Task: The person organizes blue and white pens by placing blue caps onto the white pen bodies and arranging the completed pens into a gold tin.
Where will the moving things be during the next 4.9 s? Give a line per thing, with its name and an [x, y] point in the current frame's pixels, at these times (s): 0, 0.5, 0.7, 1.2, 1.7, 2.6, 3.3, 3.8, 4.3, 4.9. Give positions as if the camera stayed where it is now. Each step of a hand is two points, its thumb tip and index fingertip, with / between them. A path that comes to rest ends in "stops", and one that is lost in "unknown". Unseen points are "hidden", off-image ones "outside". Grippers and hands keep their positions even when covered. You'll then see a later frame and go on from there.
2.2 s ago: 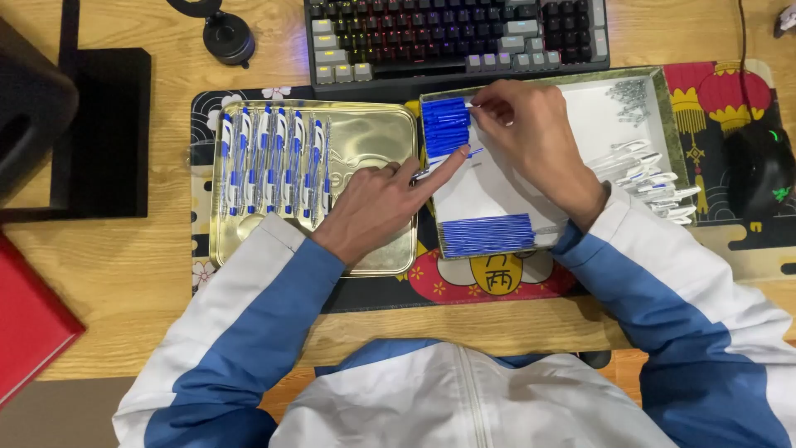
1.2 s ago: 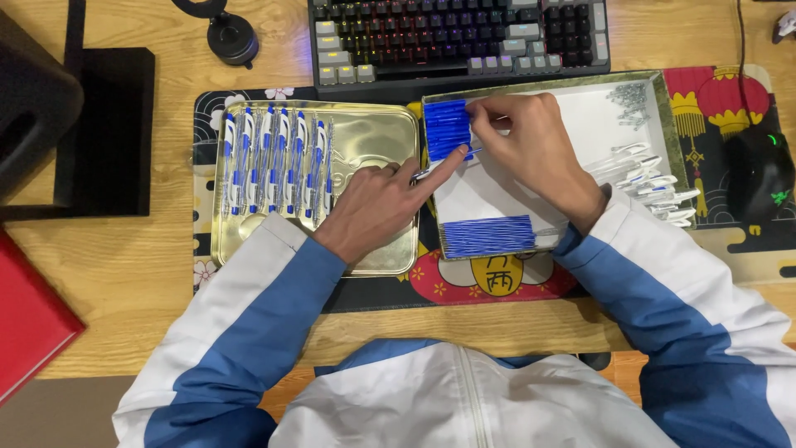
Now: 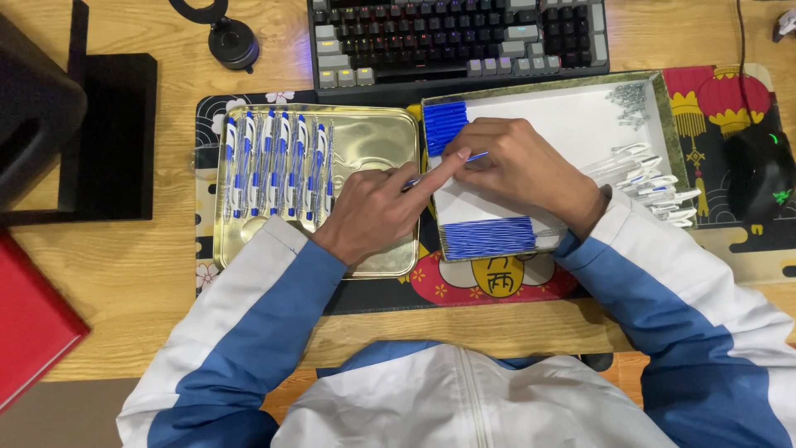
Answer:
clear pen barrel with white clip: [414, 182] [414, 184] [415, 183] [416, 180] [415, 180] [417, 184] hidden hidden [457, 187] [449, 186]
thin blue ink refill: [473, 158] [474, 160] [475, 160] [472, 157] [514, 153] hidden hidden hidden hidden hidden
left hand: [425, 184]/[466, 155] [426, 185]/[468, 157] [428, 186]/[469, 158] [424, 184]/[466, 156] [407, 183]/[460, 155] [426, 183]/[470, 159] [428, 183]/[465, 145] [430, 183]/[464, 147] [431, 187]/[456, 171] [439, 188]/[440, 180]
right hand: [450, 167]/[453, 164] [449, 169]/[450, 161] [447, 169]/[454, 163] [476, 173]/[456, 152] [563, 155]/[558, 150] [454, 228]/[446, 223] [471, 224]/[467, 219] [471, 224]/[465, 219] [463, 194]/[466, 186] [454, 190]/[465, 193]

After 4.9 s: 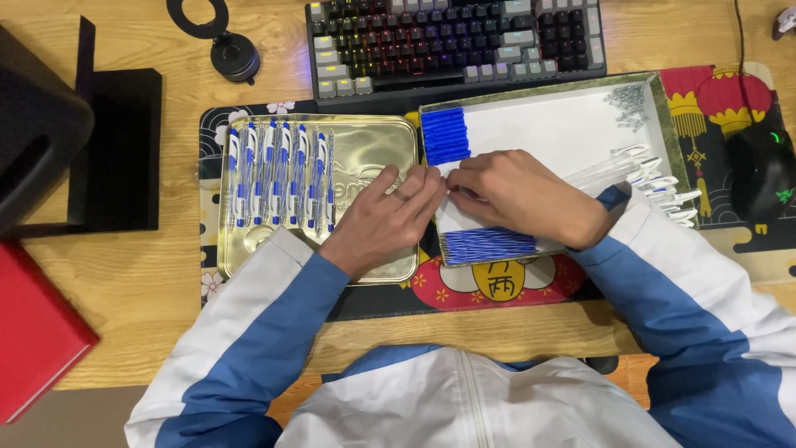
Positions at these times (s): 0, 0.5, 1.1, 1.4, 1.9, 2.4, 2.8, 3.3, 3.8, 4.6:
clear pen barrel with white clip: [446, 192] [443, 190] [449, 187] [455, 186] [462, 214] [498, 215] [663, 210] hidden hidden hidden
small metal spring: hidden [537, 121] [629, 90] [634, 89] hidden hidden hidden hidden hidden hidden
black wired computer mouse: [761, 173] [761, 173] [761, 173] [761, 173] [761, 173] [761, 173] [761, 173] [761, 173] [761, 173] [736, 166]
left hand: [435, 194]/[437, 186] [423, 189]/[439, 175] [420, 186]/[446, 171] [408, 178]/[459, 163] [435, 206]/[461, 198] [452, 219]/[472, 196] [430, 196]/[472, 174] [432, 206]/[477, 183] [430, 201]/[477, 180] [423, 196]/[464, 165]
right hand: [452, 196]/[463, 198] [555, 120]/[547, 114] [642, 89]/[642, 90] [646, 82]/[649, 80] [468, 208]/[450, 181] [525, 225]/[508, 203] [658, 217]/[635, 201] [657, 219]/[641, 199] [672, 190]/[671, 164] [716, 168]/[748, 124]

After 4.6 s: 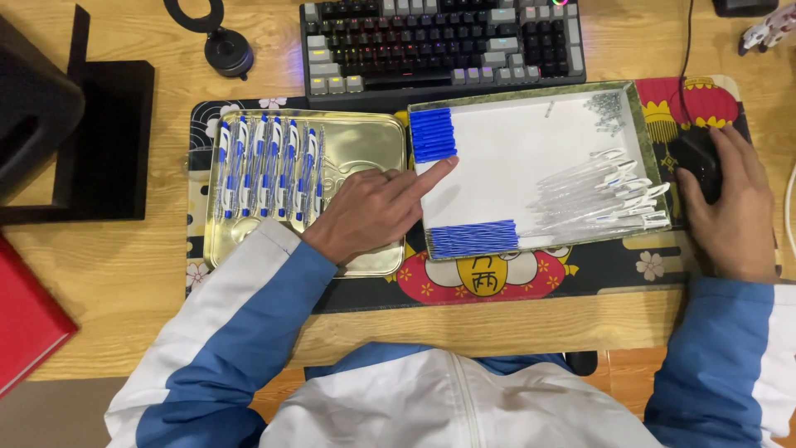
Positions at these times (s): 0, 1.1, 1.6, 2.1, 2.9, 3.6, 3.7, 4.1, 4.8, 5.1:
clear pen barrel with white clip: [320, 179] [321, 159] [340, 162] [353, 157] [363, 163] [396, 132] [389, 114] [375, 138] [360, 152] [358, 152]
blue pen plunger: hidden hidden hidden hidden hidden [452, 89] [429, 60] [412, 82] [386, 115] [372, 115]
black wired computer mouse: [698, 163] [700, 154] [700, 154] [719, 151] [725, 154] [724, 147] [724, 147] [724, 150] stops
left hand: [409, 191]/[448, 160] [326, 166]/[305, 156] [331, 177]/[324, 181] [352, 175]/[350, 149] [361, 163]/[367, 162] [363, 174]/[381, 155] [356, 171]/[379, 148] [342, 172]/[360, 122] [354, 171]/[356, 137] [349, 180]/[354, 143]
right hand: [685, 171]/[713, 130] [681, 108]/[667, 100] [707, 145]/[759, 117] [707, 164]/[733, 112] [712, 161]/[728, 122] [709, 155]/[725, 115] [710, 155]/[726, 115] [710, 158]/[726, 118] stops

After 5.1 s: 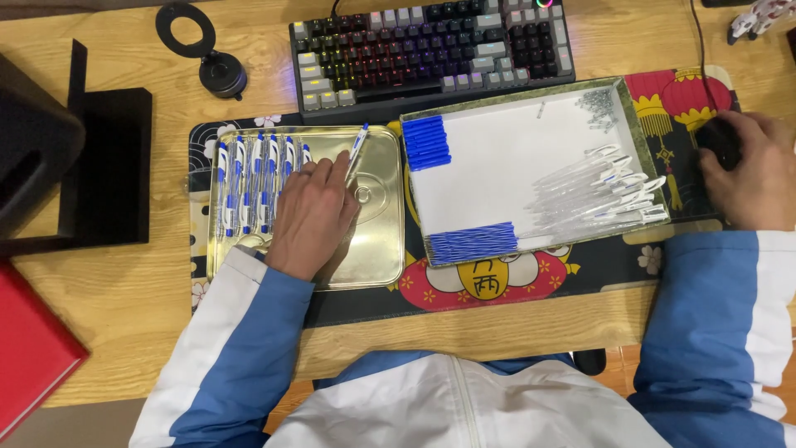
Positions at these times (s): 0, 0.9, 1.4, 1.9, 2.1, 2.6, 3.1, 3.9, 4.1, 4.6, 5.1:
clear pen barrel with white clip: [352, 164] [365, 169] [367, 167] [368, 166] [365, 169] [416, 185] [419, 188] [409, 173] [409, 174] [429, 197] [431, 200]
blue pen plunger: [364, 127] [392, 146] [391, 144] [392, 144] [392, 148] [444, 167] [441, 161] [443, 173] [444, 176] [446, 183] [456, 177]
left hand: [345, 192]/[348, 155] [361, 183]/[364, 164] [355, 185]/[368, 154] [358, 182]/[369, 157] [361, 181]/[368, 165] [410, 205]/[421, 174] [413, 208]/[425, 161] [405, 206]/[407, 154] [402, 207]/[407, 159] [403, 213]/[429, 178] [409, 216]/[439, 181]
right hand: [708, 153]/[723, 111] [705, 151]/[722, 109] [705, 151]/[721, 111] [708, 153]/[727, 111] [716, 132]/[741, 101] [470, 226]/[486, 231] [423, 252]/[441, 256] [410, 251]/[429, 257] [403, 258]/[427, 267] [442, 162]/[463, 214] [460, 159]/[477, 199]

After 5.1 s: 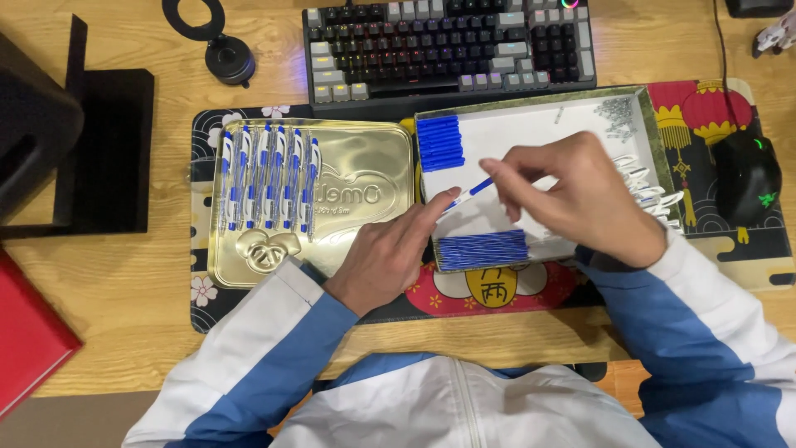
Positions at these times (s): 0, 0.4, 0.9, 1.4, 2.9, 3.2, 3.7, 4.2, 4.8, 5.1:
clear pen barrel with white clip: [450, 205] [452, 206] [455, 211] [461, 214] [464, 218] [469, 225] [473, 229] [474, 228] [470, 226] [439, 190]
blue pen plunger: [481, 185] [503, 124] [466, 180] [442, 185] hidden hidden hidden hidden hidden hidden
left hand: [425, 220]/[460, 187] [420, 224]/[454, 196] [425, 227]/[463, 193] [428, 232]/[465, 198] [431, 236]/[468, 201] [436, 241]/[476, 209] [439, 247]/[479, 215] [437, 246]/[477, 215] [435, 242]/[473, 213] [411, 210]/[445, 176]
right hand: [487, 167]/[502, 209] [520, 123]/[514, 116] [480, 183]/[473, 178] [457, 185]/[450, 177] [463, 189]/[434, 183] [437, 196]/[430, 177] [434, 203]/[426, 172] [437, 193]/[432, 184] [441, 190]/[444, 192] [468, 194]/[457, 184]

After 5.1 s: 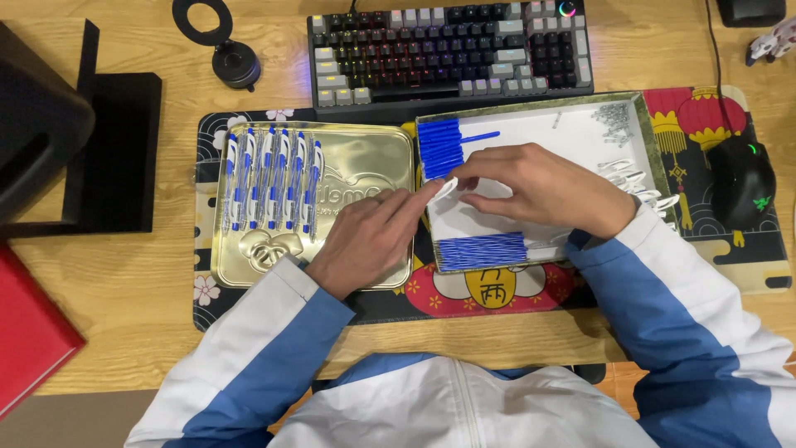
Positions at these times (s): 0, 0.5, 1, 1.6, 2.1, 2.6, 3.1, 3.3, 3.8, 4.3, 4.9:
clear pen barrel with white clip: [439, 193] [434, 200] [434, 202] [430, 200] [428, 181] [427, 180] [428, 181] [429, 182] [429, 184] [429, 184] [436, 205]
thin blue ink refill: hidden hidden hidden [461, 205] [491, 192] [466, 222] [474, 239] hidden hidden hidden hidden
left hand: [412, 213]/[445, 179] [408, 203]/[439, 193] [407, 202]/[433, 198] [400, 196]/[426, 193] [387, 184]/[416, 165] [396, 194]/[418, 168] [397, 193]/[419, 170] [398, 195]/[420, 171] [398, 196]/[422, 172] [398, 200]/[424, 173] [409, 209]/[432, 201]
right hand: [468, 197]/[456, 187] [454, 212]/[446, 203] [457, 214]/[448, 204] [470, 210]/[463, 210] [510, 207]/[491, 198] [478, 232]/[477, 224] [477, 239]/[476, 238] [469, 240]/[468, 239] [455, 248]/[440, 245] [448, 227]/[442, 221] [456, 212]/[448, 205]

